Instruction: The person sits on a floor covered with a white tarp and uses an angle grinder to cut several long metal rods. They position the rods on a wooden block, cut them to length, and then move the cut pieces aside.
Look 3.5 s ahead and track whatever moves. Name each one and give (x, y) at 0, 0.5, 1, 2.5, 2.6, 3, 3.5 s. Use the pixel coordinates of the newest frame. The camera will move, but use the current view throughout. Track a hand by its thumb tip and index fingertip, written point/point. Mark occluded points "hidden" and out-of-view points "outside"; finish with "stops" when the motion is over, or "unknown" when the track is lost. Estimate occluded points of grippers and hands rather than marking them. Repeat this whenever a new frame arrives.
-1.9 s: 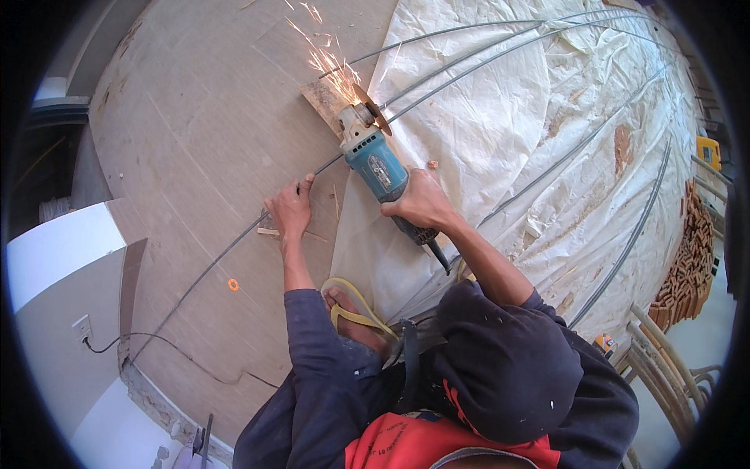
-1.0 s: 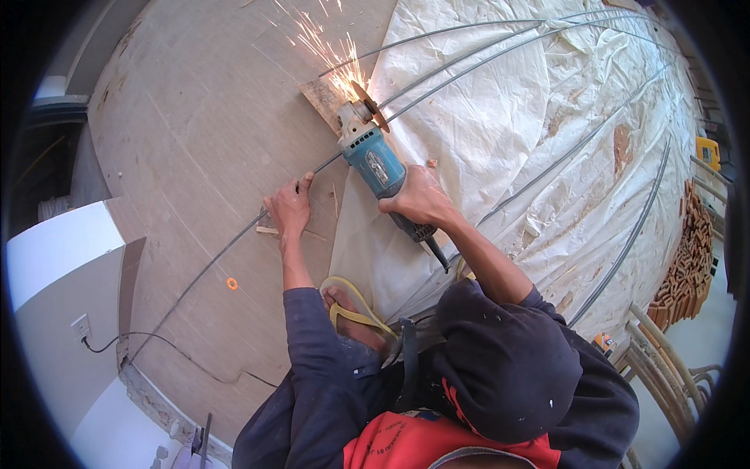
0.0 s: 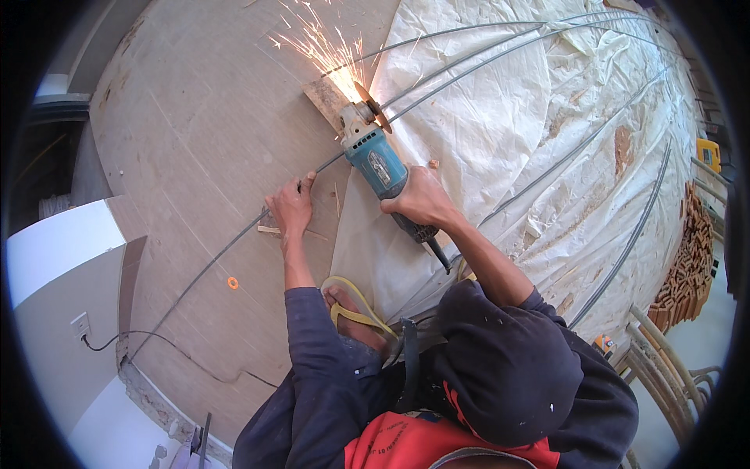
teal angle grinder: (379, 164) (391, 171) (473, 164) (524, 154) (527, 158) (560, 192) (568, 221)
left hand: (313, 172)/(301, 193) (314, 172)/(302, 193) (380, 179)/(353, 164) (496, 203)/(475, 176) (495, 204)/(476, 178) (529, 256)/(510, 215) (529, 272)/(526, 232)
right hand: (387, 205)/(407, 187) (395, 211)/(407, 188) (463, 218)/(466, 196) (518, 164)/(519, 153) (508, 166)/(521, 156) (558, 205)/(541, 187) (549, 225)/(553, 222)

